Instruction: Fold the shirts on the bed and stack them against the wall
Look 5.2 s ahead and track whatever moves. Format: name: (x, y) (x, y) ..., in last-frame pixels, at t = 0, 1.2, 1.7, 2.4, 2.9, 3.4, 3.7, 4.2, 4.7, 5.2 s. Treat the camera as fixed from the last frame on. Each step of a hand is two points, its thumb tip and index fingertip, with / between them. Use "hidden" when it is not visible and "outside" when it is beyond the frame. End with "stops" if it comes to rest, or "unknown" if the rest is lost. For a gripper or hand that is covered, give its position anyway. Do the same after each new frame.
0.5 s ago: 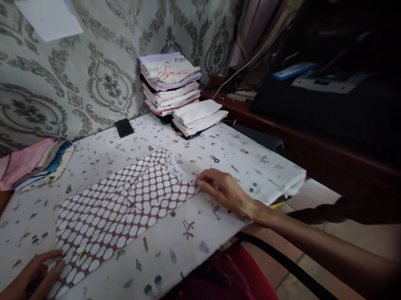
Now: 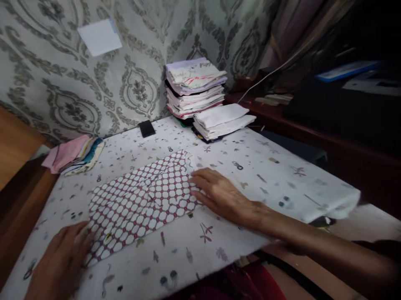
white shirt with red lattice pattern: (141, 203) (147, 200) (148, 200) (152, 198) (156, 193) (163, 189) (162, 190) (162, 191) (151, 192) (152, 194)
right hand: (192, 190)/(188, 185) (145, 197)/(140, 184) (117, 234)/(114, 226) (89, 258)/(80, 263) (126, 228)/(131, 221) (144, 225)/(142, 219) (146, 227)/(141, 216) (147, 223)/(147, 216) (141, 223)/(150, 216) (142, 226)/(150, 217)

